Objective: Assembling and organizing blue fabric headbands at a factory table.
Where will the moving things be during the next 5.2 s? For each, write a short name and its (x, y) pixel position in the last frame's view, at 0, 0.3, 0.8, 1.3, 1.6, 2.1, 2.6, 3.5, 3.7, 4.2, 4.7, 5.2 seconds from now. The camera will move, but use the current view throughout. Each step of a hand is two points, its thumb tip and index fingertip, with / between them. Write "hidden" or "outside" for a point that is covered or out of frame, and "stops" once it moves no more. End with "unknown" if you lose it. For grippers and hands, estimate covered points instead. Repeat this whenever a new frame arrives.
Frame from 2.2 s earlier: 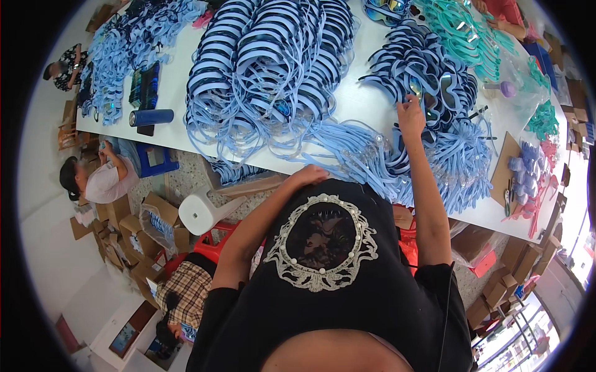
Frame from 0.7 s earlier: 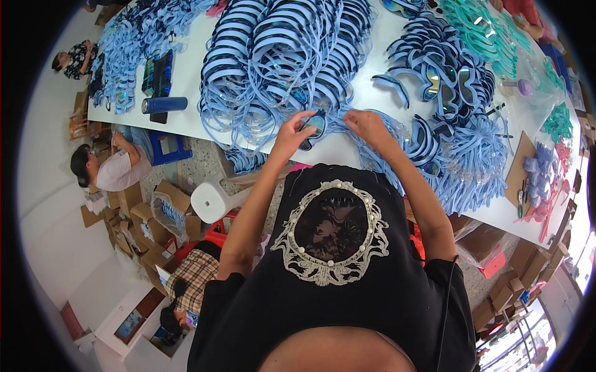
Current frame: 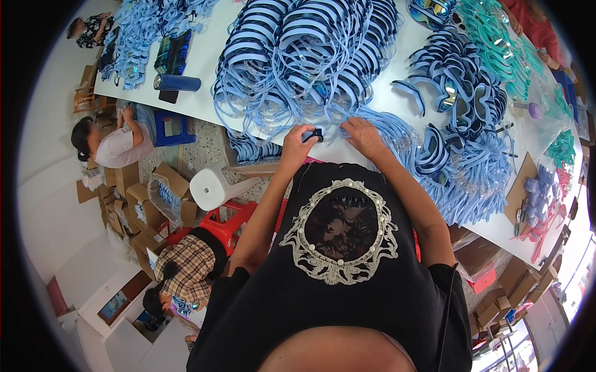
blue mirrored goggles: (313, 136) (307, 139) (330, 142) (339, 155) (340, 155) (341, 159) (342, 157) (290, 117) (246, 96) (223, 91) (331, 130) (337, 141)
light blue goggle strap: hidden (340, 136) (350, 137) (357, 150) (356, 147) (349, 146) (348, 136) (327, 137) (329, 124) (346, 112) (357, 132) (359, 144)
left hand: (317, 139)/(314, 131) (311, 142)/(309, 133) (333, 142)/(332, 135) (343, 151)/(347, 146) (346, 154)/(346, 148) (347, 153)/(345, 150) (347, 144)/(345, 148) (263, 84)/(276, 79) (215, 69)/(228, 65) (188, 80)/(196, 77) (334, 128)/(337, 119) (346, 136)/(346, 131)
right hand: (349, 139)/(345, 128) (337, 143)/(337, 138) (353, 136)/(352, 132) (355, 142)/(351, 136) (355, 144)/(352, 139) (348, 144)/(356, 146) (347, 128)/(351, 138) (331, 149)/(327, 142) (351, 135)/(342, 139) (423, 131)/(422, 128) (370, 121)/(372, 120) (357, 133)/(363, 130)

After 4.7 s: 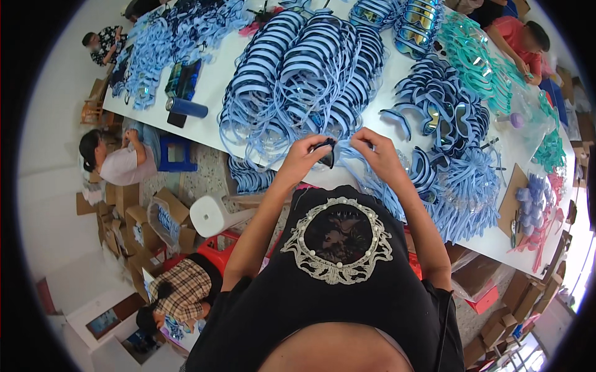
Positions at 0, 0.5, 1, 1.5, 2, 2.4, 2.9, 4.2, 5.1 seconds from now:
blue mirrored goggles: (324, 153) (329, 163) (339, 172) (333, 159) (331, 158) (341, 164) (344, 165) (298, 88) (303, 74)
light blue goggle strap: (346, 153) (349, 164) (354, 165) (351, 161) (352, 166) (349, 173) (357, 171) (306, 137) (295, 110)
left hand: (327, 150)/(330, 144) (337, 157)/(338, 155) (346, 162)/(345, 165) (345, 170)/(341, 159) (342, 164)/(339, 156) (349, 166)/(342, 163) (354, 172)/(349, 165) (278, 105)/(284, 104) (286, 70)/(297, 83)
right hand: (357, 142)/(359, 142) (346, 154)/(352, 151) (350, 140)/(359, 154) (348, 132)/(351, 151) (346, 146)/(349, 153) (343, 180)/(350, 179) (356, 161)/(363, 161) (327, 96)/(317, 101) (378, 115)/(380, 110)

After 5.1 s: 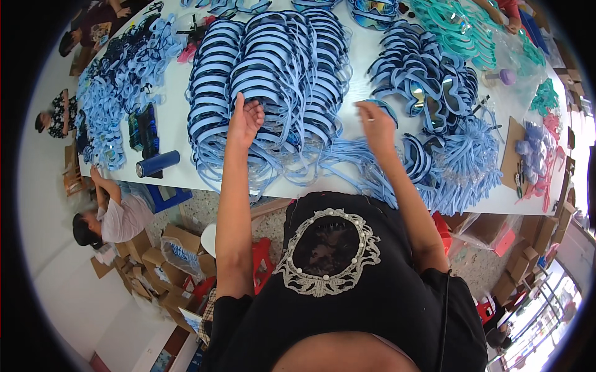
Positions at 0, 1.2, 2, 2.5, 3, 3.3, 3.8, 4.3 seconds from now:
blue mirrored goggles: (384, 110) (304, 152) (325, 168) (323, 188) (326, 189) (328, 189) (307, 161) (284, 161)
light blue goggle strap: hidden (327, 159) (337, 168) (334, 182) (332, 181) (333, 178) (322, 183) (325, 185)
left hand: (240, 95)/(256, 104) (311, 164)/(302, 140) (332, 177)/(329, 166) (330, 183)/(331, 183) (333, 188)/(334, 189) (335, 185)/(336, 188) (291, 151)/(300, 144) (245, 159)/(258, 142)
right hand: (357, 115)/(357, 107) (325, 168)/(325, 160) (342, 167)/(342, 163) (337, 183)/(337, 178) (328, 181)/(335, 179) (328, 165)/(336, 169) (325, 199)/(322, 189) (332, 191)/(327, 180)

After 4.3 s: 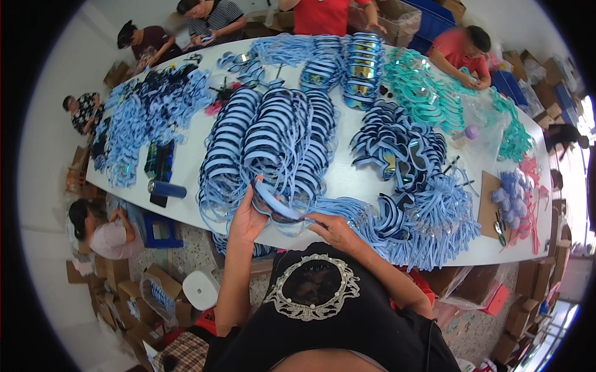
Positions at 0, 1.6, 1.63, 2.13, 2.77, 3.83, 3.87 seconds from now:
blue mirrored goggles: (276, 205) (311, 236) (311, 236) (313, 238) (302, 231) (289, 220) (286, 216)
light blue goggle strap: (305, 220) (316, 232) (315, 233) hidden hidden (304, 239) (302, 237)
left hand: (247, 187)/(259, 178) (318, 238)/(319, 233) (318, 241)/(319, 237) (317, 240)/(316, 237) (311, 224)/(306, 228) (267, 233)/(274, 225) (261, 230)/(269, 220)
right hand: (312, 227)/(308, 219) (325, 238)/(329, 235) (325, 240)/(330, 237) (322, 251)/(328, 247) (324, 228)/(327, 231) (314, 213)/(307, 222) (312, 206)/(304, 215)

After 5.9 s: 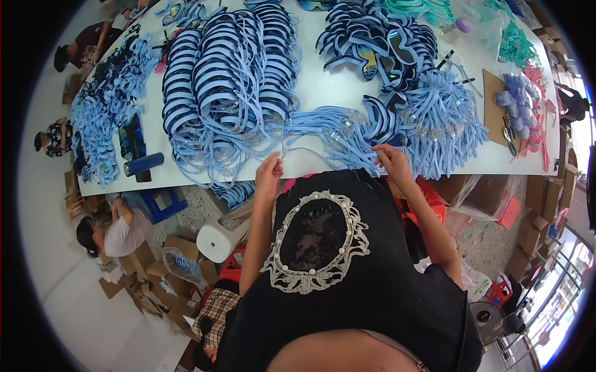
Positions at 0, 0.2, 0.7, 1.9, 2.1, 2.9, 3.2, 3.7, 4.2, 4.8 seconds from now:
blue mirrored goggles: (377, 118) (377, 118) (377, 118) (377, 118) (377, 114) (364, 114) (342, 108) (296, 152) (280, 155) (273, 159)
blue mirrored goggles: (370, 121) (370, 121) (370, 121) (370, 121) (369, 115) (355, 115) (338, 106) (321, 93) stops
light blue goggle strap: (317, 153) (315, 155) (309, 148) (312, 154) (312, 153) (313, 155) (309, 149) (303, 141) (297, 134) (306, 142)
left hand: (269, 156)/(274, 151) (292, 164)/(297, 161) (298, 157)/(303, 153) (289, 155)/(294, 152) (290, 156)/(295, 153) (296, 153)/(300, 149) (322, 141)/(316, 117) (306, 164)/(295, 139) (289, 156)/(282, 147) (279, 159)/(275, 153)
right hand: (381, 151)/(376, 149) (374, 141)/(369, 137) (336, 101)/(336, 99) (399, 123)/(402, 116) (375, 120)/(386, 101) (373, 125)/(380, 107) (360, 124)/(358, 107) (329, 121)/(327, 114) (299, 126)/(292, 123) (318, 137)/(316, 129)

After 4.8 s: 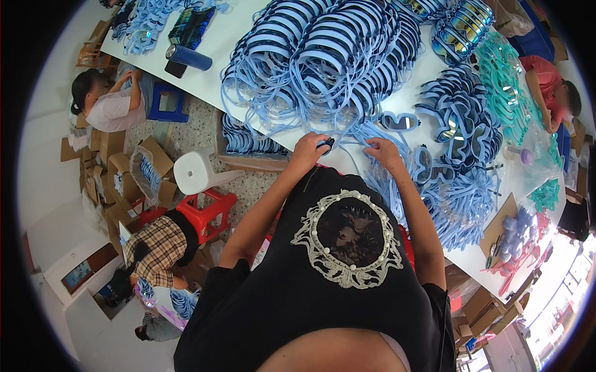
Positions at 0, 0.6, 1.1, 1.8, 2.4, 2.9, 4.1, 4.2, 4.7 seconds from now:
blue mirrored goggles: (325, 145) (346, 149) (344, 170) (353, 163) (329, 129) (268, 106) (338, 144) (344, 147) (338, 161)
light blue goggle strap: (354, 149) (357, 161) (355, 169) (364, 149) (354, 158) (336, 144) (366, 150) (365, 151) (360, 165)
left hand: (327, 148)/(327, 141) (346, 153)/(348, 143) (350, 167)/(348, 162) (360, 153)/(357, 157) (318, 101)/(332, 98) (233, 89)/(251, 80) (341, 138)/(341, 134) (350, 146)/(351, 140) (350, 159)/(349, 155)
right hand: (368, 152)/(370, 144) (357, 154)/(358, 154) (354, 170)/(357, 174) (365, 140)/(367, 154) (351, 162)/(349, 158) (357, 159)/(354, 140) (378, 149)/(377, 141) (372, 151)/(369, 142) (364, 155)/(363, 150)

